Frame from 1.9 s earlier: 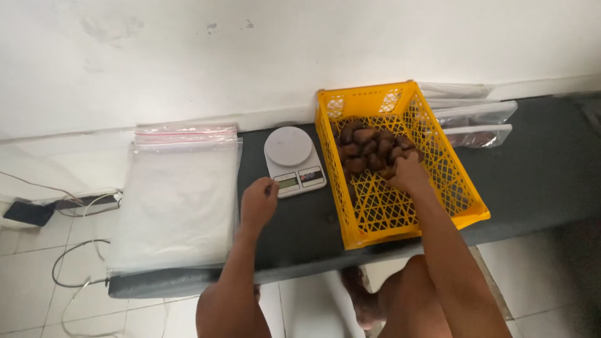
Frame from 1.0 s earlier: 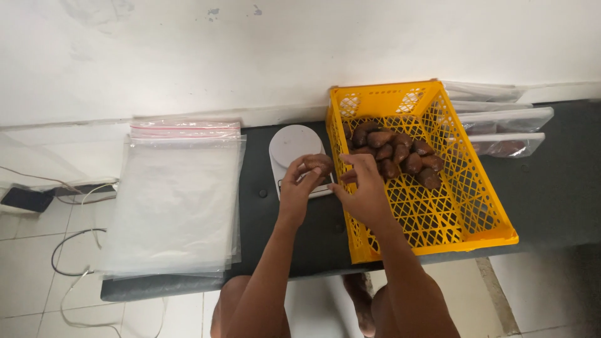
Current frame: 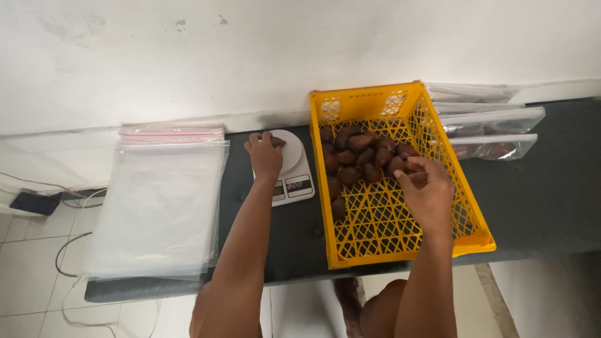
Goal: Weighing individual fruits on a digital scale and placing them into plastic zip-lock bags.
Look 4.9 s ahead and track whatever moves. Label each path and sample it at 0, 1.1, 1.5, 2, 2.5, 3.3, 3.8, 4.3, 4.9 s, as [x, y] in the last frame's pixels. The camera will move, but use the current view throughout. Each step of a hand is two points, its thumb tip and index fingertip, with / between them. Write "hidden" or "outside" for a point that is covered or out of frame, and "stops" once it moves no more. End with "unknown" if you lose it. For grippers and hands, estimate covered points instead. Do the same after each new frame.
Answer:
brown snake fruit: [338, 207] [338, 207] [338, 207] [349, 196] [361, 184] [262, 158] [261, 155] stops
brown snake fruit: [333, 187] [333, 187] [333, 187] [333, 187] [333, 187] [333, 187] [333, 187] [333, 187] [326, 177]
left hand: [278, 148]/[270, 138] [280, 143]/[272, 132] [274, 164]/[263, 144] [253, 193]/[244, 174] [262, 193]/[257, 181] [267, 160]/[257, 159] [261, 159]/[254, 158] [253, 162]/[247, 159] [230, 179]/[227, 171]
right hand: [401, 171]/[413, 160] [395, 171]/[407, 160] [348, 174]/[357, 160] [348, 206]/[347, 204] [344, 195]/[352, 167] [350, 178]/[355, 162] [358, 178]/[364, 163] [338, 179]/[343, 163] [343, 203]/[339, 185]

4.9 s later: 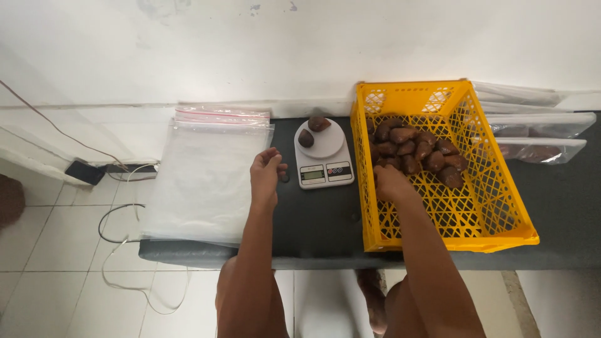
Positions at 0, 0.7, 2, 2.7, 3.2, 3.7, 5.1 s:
brown snake fruit: [372, 162] [365, 147] [345, 141] [347, 143] [339, 136] stops
left hand: [278, 157]/[275, 151] [304, 163]/[309, 162] [348, 149]/[331, 149] [350, 155]/[343, 138] [343, 148]/[340, 133] [339, 146]/[335, 130] [266, 161]/[267, 152]
right hand: [380, 192]/[376, 175] [355, 151]/[373, 138] [408, 157]/[410, 149] [409, 158]/[414, 150] [408, 158]/[412, 151] [408, 158]/[413, 151] [388, 186]/[390, 167]

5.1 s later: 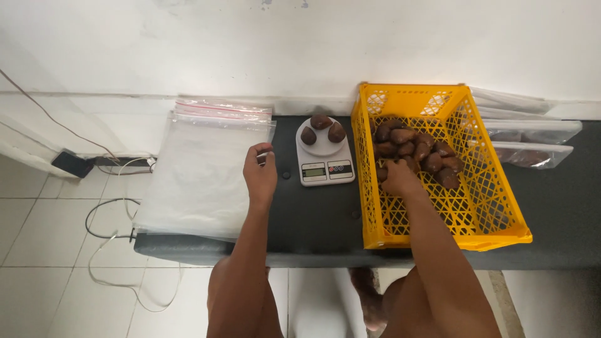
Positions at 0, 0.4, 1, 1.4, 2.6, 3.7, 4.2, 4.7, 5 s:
brown snake fruit: [383, 173] [403, 141] [317, 159] [323, 151] [324, 143] stops
clear zip-lock bag: [208, 173] [208, 173] [208, 173] [208, 173] [208, 173] [214, 171] [213, 175] [172, 190] [181, 181]
left hand: [268, 155]/[270, 146] [276, 157]/[277, 150] [325, 162]/[310, 152] [325, 153]/[314, 154] [259, 197]/[248, 186] [251, 212]/[246, 212] [208, 194]/[213, 190] [35, 153]/[74, 128] [201, 91]/[205, 78]
right hand: [385, 184]/[387, 166] [402, 151]/[419, 141] [354, 161]/[358, 144] [367, 159]/[374, 148] [360, 154]/[359, 146] [335, 169]/[331, 166] [332, 171]/[327, 167] [287, 194]/[306, 142] [284, 209]/[288, 214]

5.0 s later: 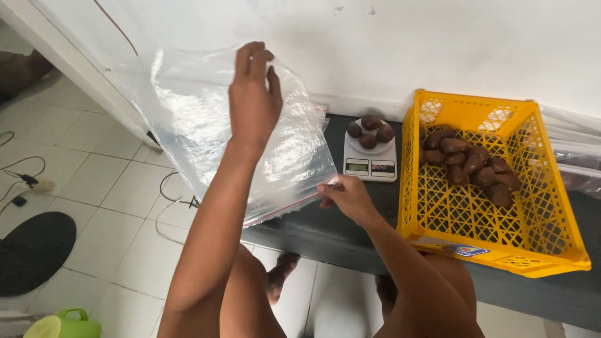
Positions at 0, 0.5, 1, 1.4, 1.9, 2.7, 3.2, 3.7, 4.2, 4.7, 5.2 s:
clear zip-lock bag: [239, 141] [282, 152] [293, 159] [288, 159] [297, 168] [312, 165] [313, 169] [313, 158] [321, 168] [324, 167] [322, 159]
left hand: [267, 69]/[272, 58] [327, 188]/[328, 179] [311, 203]/[316, 196] [299, 184]/[300, 184] [256, 180]/[258, 174] [271, 168]/[269, 166] [251, 177]/[246, 168] [252, 167]/[247, 166] [271, 170]/[267, 166] [256, 170]/[253, 168] [258, 171]/[256, 165]
right hand: [318, 187]/[321, 194] [321, 194]/[320, 199] [328, 191]/[330, 199] [317, 187]/[351, 166] [354, 171]/[354, 165] [367, 159]/[369, 152] [375, 162]/[379, 155] [377, 149]/[377, 143] [378, 158]/[379, 144] [388, 160]/[392, 150] [387, 157]/[388, 143]

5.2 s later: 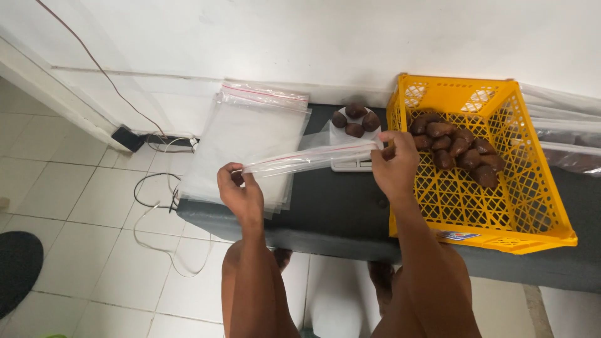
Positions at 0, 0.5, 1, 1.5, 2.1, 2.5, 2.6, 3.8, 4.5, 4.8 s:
clear zip-lock bag: [313, 157] [318, 161] [315, 170] [314, 162] [314, 161] [310, 159] [310, 159] [313, 160] [317, 168] [312, 169]
left hand: [244, 174]/[241, 168] [262, 173]/[261, 164] [246, 182]/[242, 171] [250, 173]/[246, 169] [260, 173]/[240, 165] [251, 171]/[244, 167] [241, 172]/[235, 170] [248, 172]/[237, 169] [265, 174]/[263, 169] [238, 187]/[231, 173]
right hand: [380, 149]/[380, 135] [377, 151]/[374, 145] [381, 156]/[383, 151] [373, 154]/[378, 136] [372, 151]/[376, 131] [376, 148]/[369, 141] [377, 145]/[373, 142] [375, 153]/[379, 134] [372, 153]/[370, 139] [382, 154]/[380, 139]

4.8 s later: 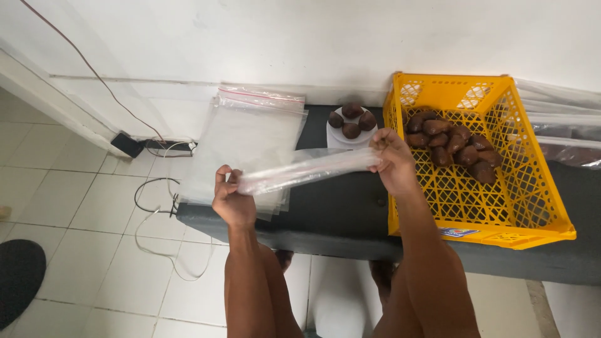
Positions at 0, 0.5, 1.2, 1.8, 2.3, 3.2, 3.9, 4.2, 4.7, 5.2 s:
clear zip-lock bag: [308, 169] [327, 157] [324, 162] [333, 153] [328, 157] [331, 152] [336, 151] [339, 154] [335, 149] [346, 141]
left hand: [235, 189]/[228, 175] [270, 180]/[268, 168] [266, 176]/[268, 168] [276, 175]/[276, 169] [277, 170]/[276, 168] [263, 170]/[259, 158] [274, 166]/[272, 164] [282, 172]/[278, 166] [271, 166]/[258, 156] [272, 160]/[268, 158]
right hand: [377, 153]/[375, 137] [399, 140]/[396, 130] [384, 147]/[382, 139] [389, 140]/[391, 130] [387, 143]/[383, 137] [403, 147]/[399, 132] [398, 146]/[396, 136] [398, 152]/[396, 142] [399, 157]/[412, 128] [426, 147]/[420, 131]

